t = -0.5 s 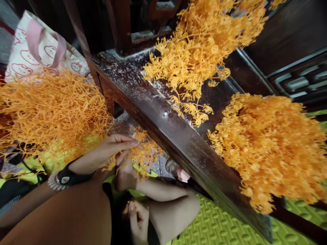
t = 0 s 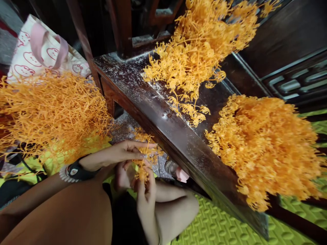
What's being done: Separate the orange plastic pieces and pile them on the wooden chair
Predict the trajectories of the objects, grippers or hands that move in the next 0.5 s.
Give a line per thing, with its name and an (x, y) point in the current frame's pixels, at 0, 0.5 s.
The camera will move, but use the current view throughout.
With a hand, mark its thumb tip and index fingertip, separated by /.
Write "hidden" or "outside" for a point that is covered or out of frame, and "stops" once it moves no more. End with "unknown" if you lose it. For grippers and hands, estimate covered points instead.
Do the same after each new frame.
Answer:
bunch of orange plastic sprigs: (146, 154) (146, 161)
left hand: (146, 157)/(153, 144) (144, 169)/(155, 146)
right hand: (142, 177)/(140, 169) (154, 166)/(132, 170)

